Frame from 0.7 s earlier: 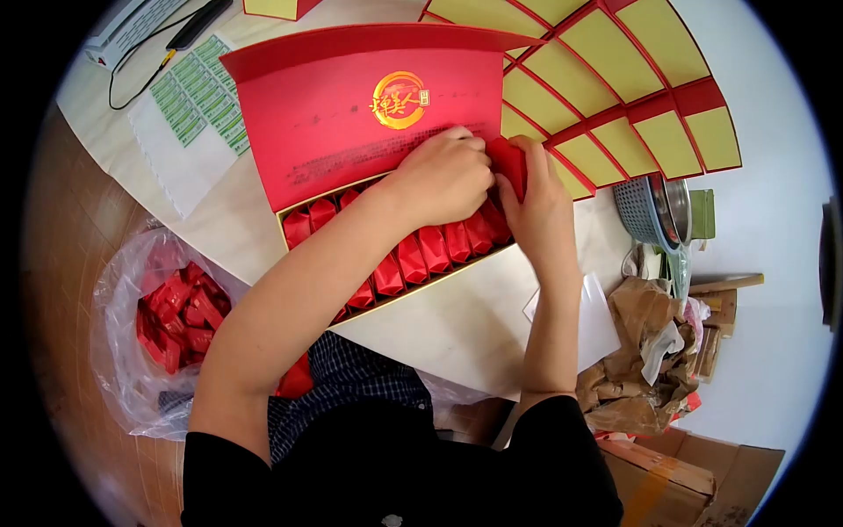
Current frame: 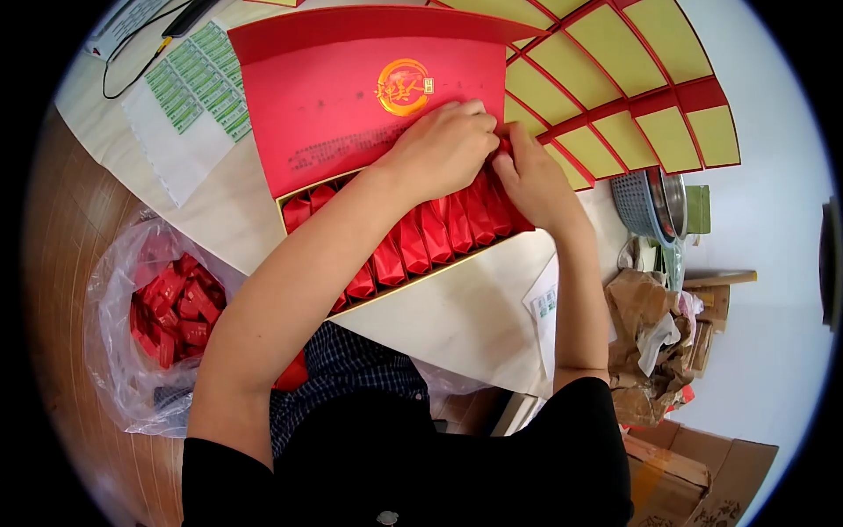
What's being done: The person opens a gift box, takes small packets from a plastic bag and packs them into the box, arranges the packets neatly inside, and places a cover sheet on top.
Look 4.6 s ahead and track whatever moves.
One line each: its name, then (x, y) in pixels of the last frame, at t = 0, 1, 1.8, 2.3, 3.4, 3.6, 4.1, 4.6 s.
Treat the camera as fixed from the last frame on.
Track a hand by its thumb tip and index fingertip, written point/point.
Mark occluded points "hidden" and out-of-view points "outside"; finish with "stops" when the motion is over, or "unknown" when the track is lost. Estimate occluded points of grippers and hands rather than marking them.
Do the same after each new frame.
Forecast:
translucent cover sheet with red logo: hidden hidden (593, 420) (593, 420) (575, 409) outside (363, 287) (377, 255)
white sticker sheet with a few green labels: (547, 310) (547, 310) (564, 329) (552, 239) (532, 281) stops
left hand: (474, 151)/(476, 153) (444, 262)/(451, 192) (419, 249)/(432, 196) (416, 249)/(429, 195) (398, 256)/(420, 202) (395, 241)/(407, 194) (249, 234)/(246, 242) (268, 249)/(247, 272)
right hand: (497, 155)/(507, 135) (494, 135)/(487, 138) (544, 324)/(552, 326) (539, 258)/(546, 235) (603, 313)/(602, 311) (588, 307)/(588, 301) (466, 218)/(471, 207) (487, 172)/(487, 171)

